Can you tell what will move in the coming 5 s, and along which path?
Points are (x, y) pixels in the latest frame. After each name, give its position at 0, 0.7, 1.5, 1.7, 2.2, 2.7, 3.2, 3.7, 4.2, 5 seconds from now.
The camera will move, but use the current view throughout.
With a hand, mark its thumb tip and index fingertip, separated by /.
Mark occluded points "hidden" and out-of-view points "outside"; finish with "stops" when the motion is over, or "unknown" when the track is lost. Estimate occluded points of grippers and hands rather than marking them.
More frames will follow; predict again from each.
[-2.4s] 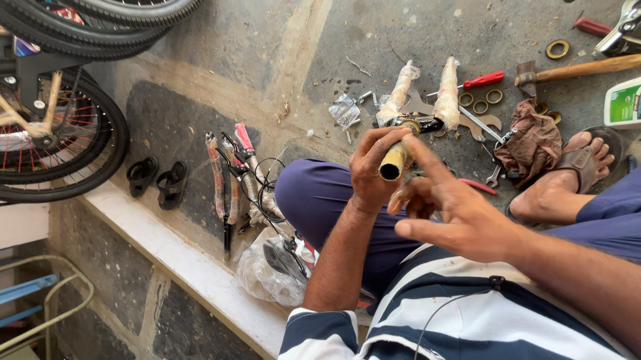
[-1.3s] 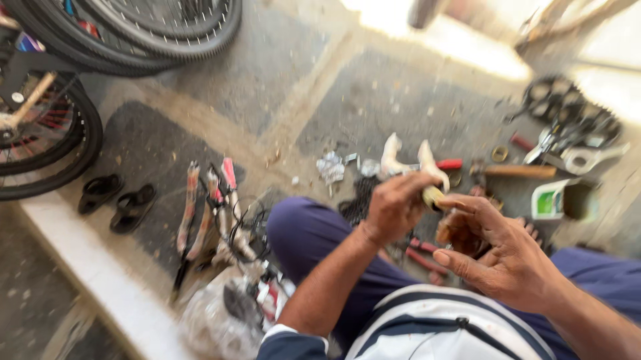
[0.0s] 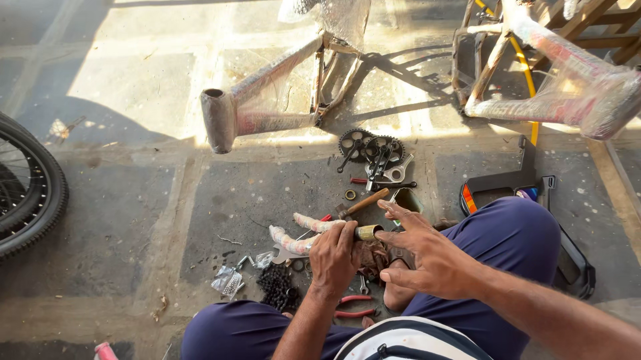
bicycle fork with wrapped legs: (322, 236) (318, 238) (318, 234) (317, 232) (311, 232) (312, 231) (316, 232) (315, 224) stops
left hand: (359, 240)/(352, 221) (354, 224)/(343, 209) (352, 219)/(340, 204) (354, 219)/(341, 205) (357, 221)/(344, 205) (355, 219)/(341, 205) (362, 228)/(352, 209) stops
right hand: (388, 277)/(377, 236) (373, 288)/(369, 234) (354, 281)/(364, 208) (358, 265)/(377, 202) (357, 263)/(361, 212) (434, 239)/(379, 186) (407, 211)/(366, 185) (422, 219)/(371, 182) (402, 244)/(348, 204) (377, 281)/(399, 209)

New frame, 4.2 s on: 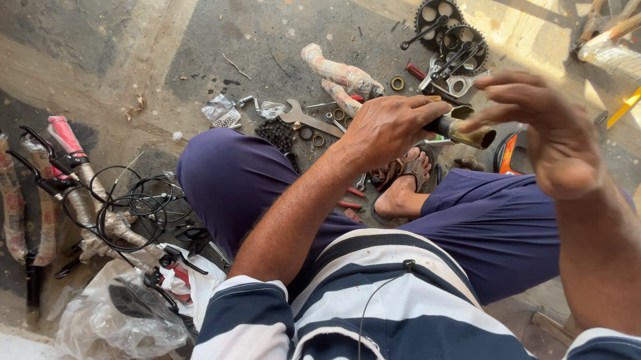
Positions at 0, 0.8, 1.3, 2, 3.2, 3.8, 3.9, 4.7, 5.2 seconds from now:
bicycle fork with wrapped legs: (383, 103) (383, 105) (384, 105) (386, 103) (383, 102) (387, 112) (388, 115) (397, 110) (400, 101)
left hand: (437, 137)/(447, 105) (437, 133)/(448, 100) (435, 131)/(449, 99) (437, 127)/(446, 92) (438, 115)/(438, 85) (431, 132)/(436, 100) (429, 134)/(438, 102) (433, 137)/(446, 110) (440, 112)/(452, 90)
right hand: (585, 189)/(490, 98) (456, 204)/(546, 137) (450, 200)/(537, 143) (544, 191)/(548, 101) (568, 192)/(541, 89) (467, 190)/(556, 112) (463, 193)/(542, 118) (486, 146)/(488, 94) (491, 110)/(480, 59)

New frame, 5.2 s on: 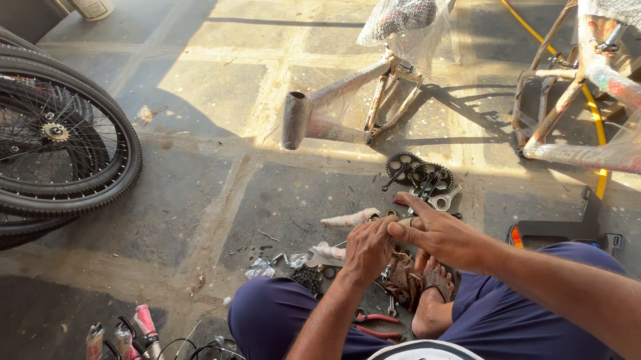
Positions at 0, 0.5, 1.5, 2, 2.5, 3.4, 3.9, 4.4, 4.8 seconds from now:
bicycle fork with wrapped legs: (365, 232) (342, 229) (346, 237) (343, 233) stops
left hand: (397, 232)/(396, 216) (382, 227)/(382, 210) (381, 224)/(373, 206) (380, 220)/(370, 202) (384, 224)/(376, 204) (382, 228)/(373, 207) (380, 226)/(369, 205) stops
right hand: (392, 226)/(399, 194) (382, 240)/(388, 188) (396, 248)/(400, 214) (410, 266)/(393, 242) (419, 232)/(386, 216) (417, 283)/(422, 212) (454, 301)/(450, 215) (412, 283)/(432, 214) (491, 269)/(439, 201)

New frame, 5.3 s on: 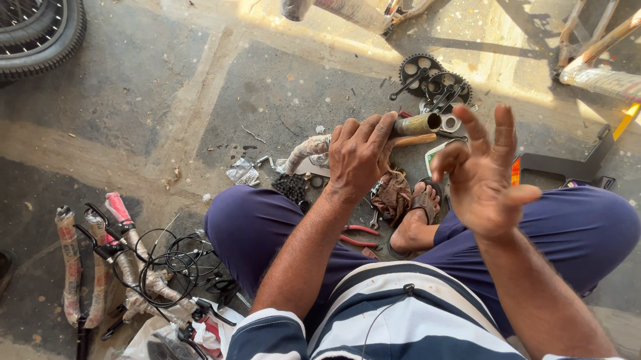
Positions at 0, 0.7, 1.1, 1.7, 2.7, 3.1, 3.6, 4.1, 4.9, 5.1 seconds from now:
bicycle fork with wrapped legs: (351, 140) (354, 146) (359, 153) (366, 146) (354, 123) (353, 122) (354, 126) (354, 127) (347, 125) (346, 124)
white and green grease container: (439, 158) (439, 158) (439, 158) hidden (445, 149) (444, 145) (442, 138) (426, 111) (449, 146) (452, 148)
right hand: (533, 192)/(497, 110) (422, 181)/(464, 117) (419, 175)/(447, 98) (417, 188)/(454, 138) (463, 175)/(463, 169) (460, 190)/(473, 181) (468, 188)/(465, 180) (474, 176)/(459, 132) (490, 181)/(479, 162) (493, 181)/(480, 162)

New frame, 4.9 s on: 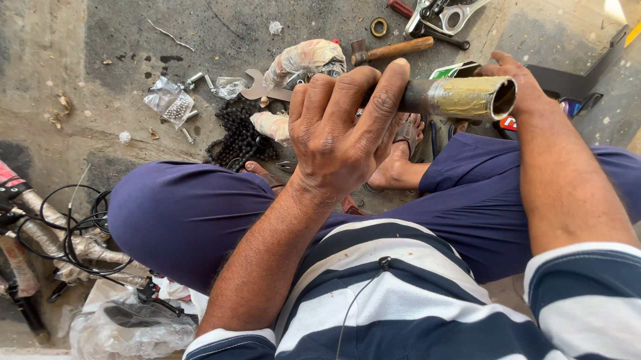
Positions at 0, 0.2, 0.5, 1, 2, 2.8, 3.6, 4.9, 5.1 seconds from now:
bicycle fork with wrapped legs: (325, 92) (323, 91) (321, 90) (338, 128) (341, 144) (340, 147) (345, 148) (355, 152) (356, 149)
white and green grease container: (457, 74) (457, 73) (458, 69) (463, 95) stops
left hand: (402, 102)/(401, 60) (394, 103)/(403, 59) (395, 100)/(403, 56) (409, 134)/(406, 98) (414, 150)/(419, 121) (412, 156)/(418, 128) (414, 158)/(428, 140) (417, 161)/(433, 145) (418, 162)/(433, 145)
right hand: (486, 105)/(478, 79) (489, 104)/(479, 78) (486, 102)/(491, 77) (551, 221)/(560, 126) (489, 201)/(517, 162) (492, 204)/(496, 172) (510, 251)/(501, 165) (480, 261)/(500, 195) (497, 281)/(515, 223)

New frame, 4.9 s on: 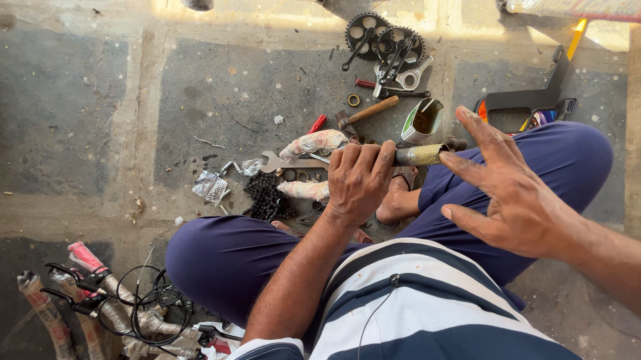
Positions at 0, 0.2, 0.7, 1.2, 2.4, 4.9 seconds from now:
bicycle fork with wrapped legs: (340, 162) (340, 159) (339, 160) (339, 165) (333, 162) (118, 186)
left hand: (388, 159)/(390, 141) (389, 160)/(390, 141) (390, 155)/(387, 135) (398, 158)/(387, 135) (386, 154)/(382, 134) (4, 210)/(6, 208)
right hand: (448, 210)/(443, 158) (459, 215)/(452, 167) (440, 223)/(465, 138) (412, 176)/(456, 118) (439, 206)/(442, 120) (387, 212)/(389, 166)

